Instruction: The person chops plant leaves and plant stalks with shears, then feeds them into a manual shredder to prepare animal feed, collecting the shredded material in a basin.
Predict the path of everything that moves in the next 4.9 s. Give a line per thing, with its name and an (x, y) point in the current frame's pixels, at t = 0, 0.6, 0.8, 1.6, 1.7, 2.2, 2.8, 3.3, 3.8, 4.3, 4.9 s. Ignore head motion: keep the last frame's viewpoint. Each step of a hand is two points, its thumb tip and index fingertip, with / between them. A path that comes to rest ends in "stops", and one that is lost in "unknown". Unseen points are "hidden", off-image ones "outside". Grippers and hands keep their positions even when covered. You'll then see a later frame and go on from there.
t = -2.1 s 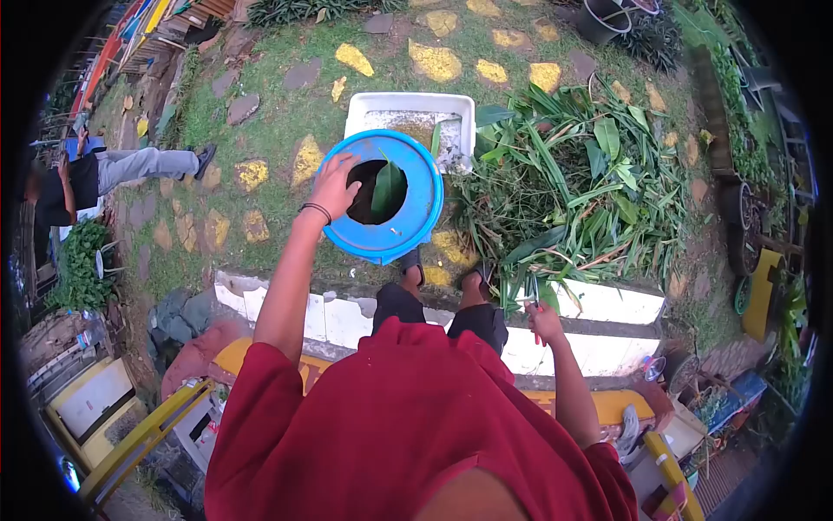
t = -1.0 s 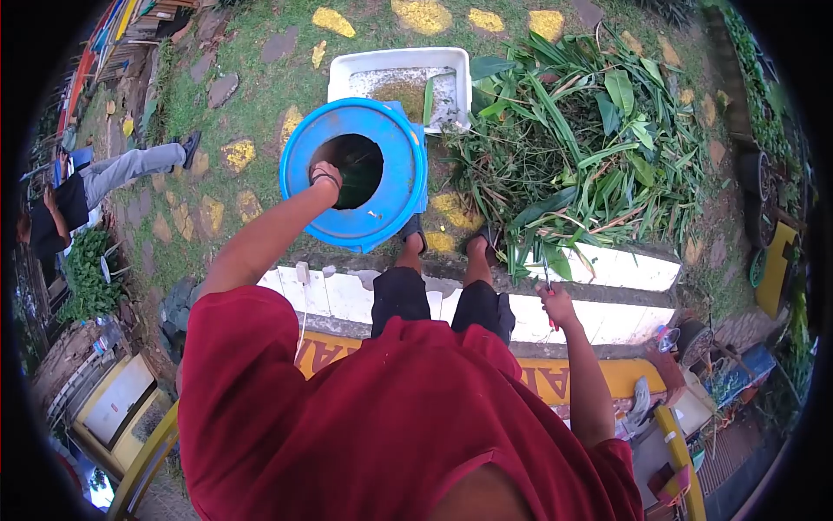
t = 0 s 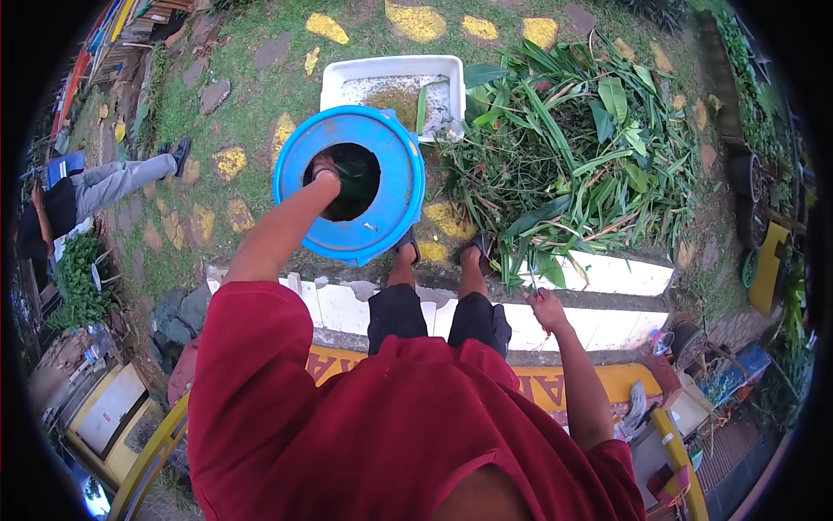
red-handled shears: (536, 293) (539, 280) (529, 277) (547, 280) (544, 280) (605, 229) (567, 240) (603, 205) (465, 271) (489, 277) (503, 277)
long green leaf: hidden hidden hidden hidden hidden (583, 198) (545, 229) (537, 217) (314, 209) (331, 192) (350, 175)
left hand: (325, 172)/(332, 153) (368, 174)/(370, 173) (454, 222)/(472, 232) (581, 189)/(556, 177) (583, 186)/(567, 177) (566, 194)/(567, 189) (536, 242)/(538, 224) (489, 254)/(486, 255) (283, 227)/(265, 230) (342, 183)/(339, 181) (326, 180)/(326, 174)
right hand: (527, 293)/(537, 299) (528, 275)/(536, 283) (520, 265)/(522, 276) (544, 270)/(538, 280) (540, 271)/(535, 280) (599, 225)/(610, 211) (558, 224)/(556, 230) (609, 191)/(583, 184) (448, 269)/(448, 272) (474, 273)/(474, 278) (485, 272)/(486, 274)

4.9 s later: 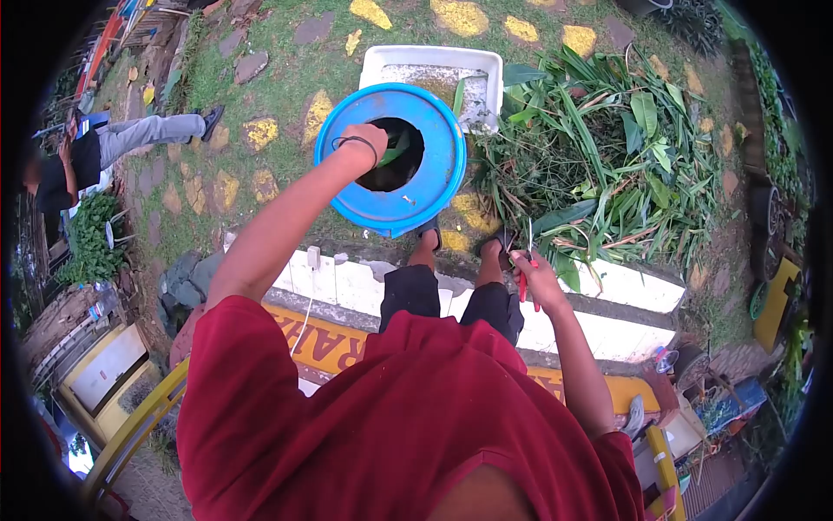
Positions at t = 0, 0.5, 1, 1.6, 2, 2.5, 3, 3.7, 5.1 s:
red-handled shears: (531, 262) (539, 285) (533, 266) (553, 274) (551, 260) (552, 259) (546, 266) (591, 264) (459, 268)
long stalk with narrow leaves: hidden hidden hidden hidden hidden hidden (594, 189) (573, 154) (206, 228)
left hand: (371, 149)/(370, 144) (390, 166)/(381, 163) (366, 123)/(360, 113) (426, 153)/(429, 157) (523, 259)/(517, 256) (571, 169)/(578, 159) (590, 176)/(588, 175) outside (138, 147)/(143, 123)
right hand: (515, 255)/(514, 258) (526, 276)/(525, 281) (521, 260)/(521, 264) (545, 268)/(543, 276) (546, 249)/(543, 258) (547, 251)/(543, 257) (543, 258)/(537, 264) (583, 258)/(580, 264) (438, 274)/(447, 277)

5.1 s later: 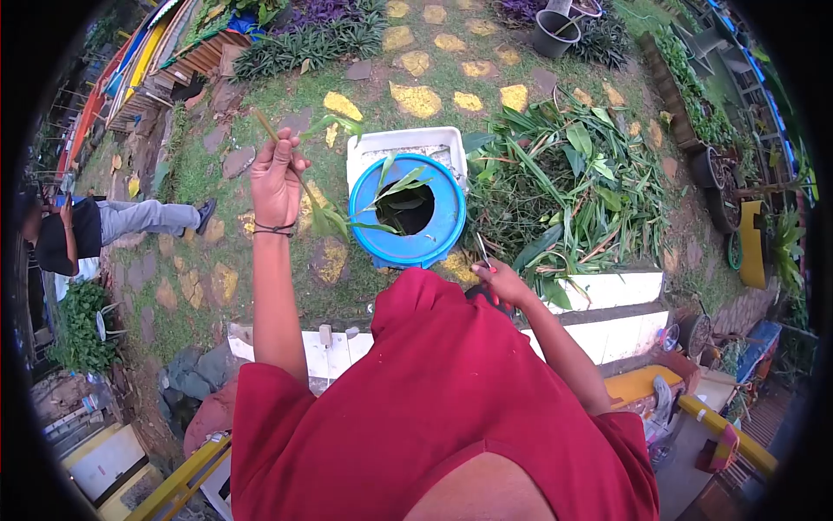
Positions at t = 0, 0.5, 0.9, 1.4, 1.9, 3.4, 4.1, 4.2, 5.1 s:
red-handled shears: (487, 263) (416, 215) (502, 259) (537, 313) (538, 316) (532, 320) (533, 332) stops
long stalk with narrow leaves: (333, 216) (375, 205) (419, 209) (403, 195) (406, 210) (393, 222) stops
left hand: (282, 146)/(291, 131) (336, 157)/(339, 144) (402, 217)/(408, 217) (404, 189)/(406, 185) (397, 199)/(403, 199) (387, 215)/(390, 214) stops
right hand: (475, 268)/(479, 276) (405, 227)/(421, 223) (491, 264)/(497, 268) (525, 310)/(525, 314) (525, 313)/(526, 317) (520, 317)/(523, 322) (522, 334)/(527, 340) stops

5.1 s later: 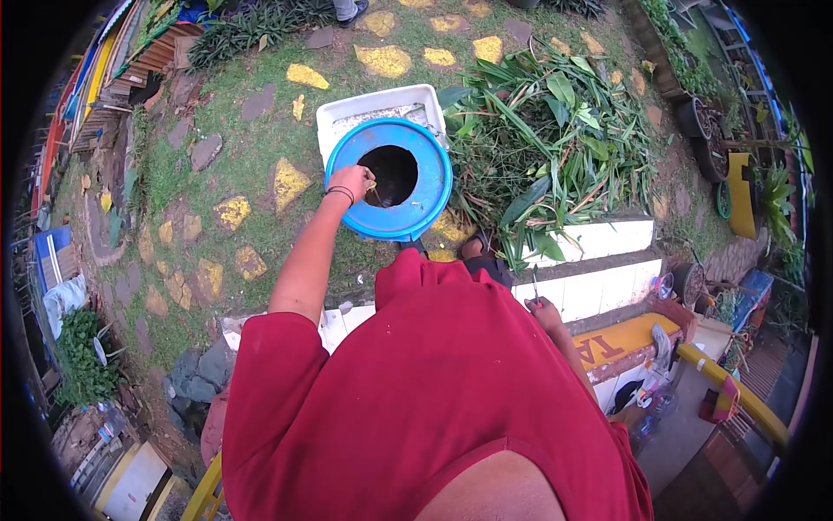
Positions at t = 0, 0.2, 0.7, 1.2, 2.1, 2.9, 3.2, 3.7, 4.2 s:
red-handled shears: (536, 297) (537, 297) (538, 298) (537, 299) (538, 299) (535, 300) (546, 284) (549, 226) (534, 198)
left hand: (370, 183)/(370, 180) (370, 184)/(370, 179) (371, 186)/(371, 182) (374, 185)/(368, 183) (392, 185)/(395, 204) (467, 251)/(461, 251) (505, 235)/(500, 226) (524, 166)/(518, 144) (510, 166)/(501, 162)
right hand: (527, 301)/(532, 306) (528, 302)/(533, 307) (528, 303)/(534, 308) (528, 305)/(534, 310) (528, 304)/(533, 309) (527, 297)/(528, 302) (538, 282)/(536, 287) (543, 221)/(543, 225) (528, 194)/(528, 197)

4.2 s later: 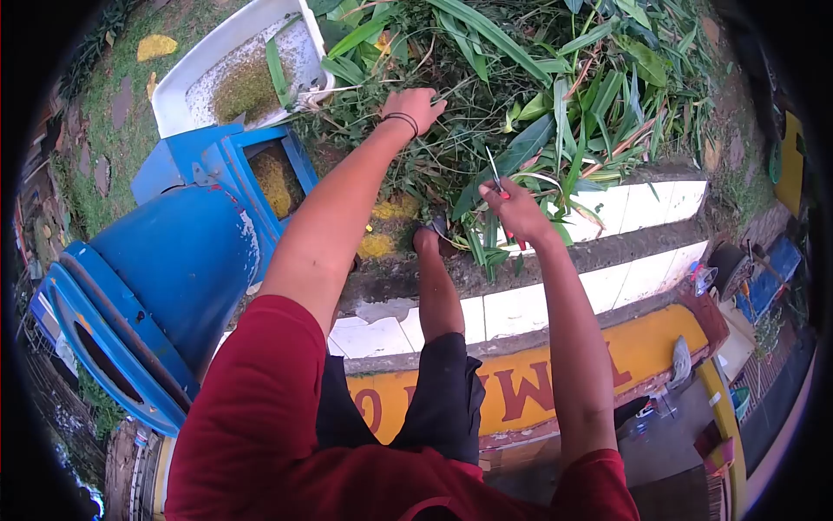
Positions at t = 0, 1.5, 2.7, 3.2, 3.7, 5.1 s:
red-handled shears: (502, 193) (526, 269) (536, 477) outside hidden hidden
bunch of thin leafy branches: (423, 137) (404, 238) hidden hidden hidden hidden
left hand: (446, 106)/(431, 96) (318, 215)/(345, 211) unknown
right hand: (485, 188)/(490, 185) (491, 272)/(507, 264) (515, 487)/(524, 464) outside unknown

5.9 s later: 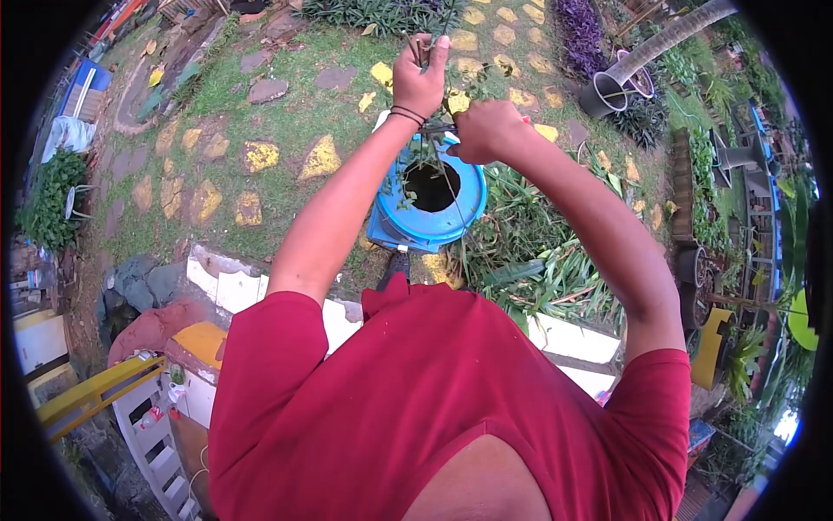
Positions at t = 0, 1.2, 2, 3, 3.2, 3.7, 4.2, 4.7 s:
red-handled shears: (501, 120) (477, 149) (493, 171) (490, 200) (463, 202) (459, 206) (500, 201) (478, 166)
bunch of thin leafy branches: (440, 137) (453, 155) (467, 159) (430, 181) (430, 178) (434, 172) (435, 181) (436, 185)
left hand: (454, 46)/(449, 51) (416, 91)/(428, 94) (431, 74)/(442, 79) (401, 134)/(403, 146) (404, 132)/(409, 143) (416, 140)/(415, 146) (432, 202)/(430, 195) (443, 202)/(430, 189)
right hand: (454, 156)/(467, 136) (466, 179)/(480, 169) (480, 188)/(493, 182) (476, 199)/(485, 207) (447, 195)/(460, 201) (446, 192)/(447, 191) (480, 199)/(481, 193) (467, 171)/(474, 160)

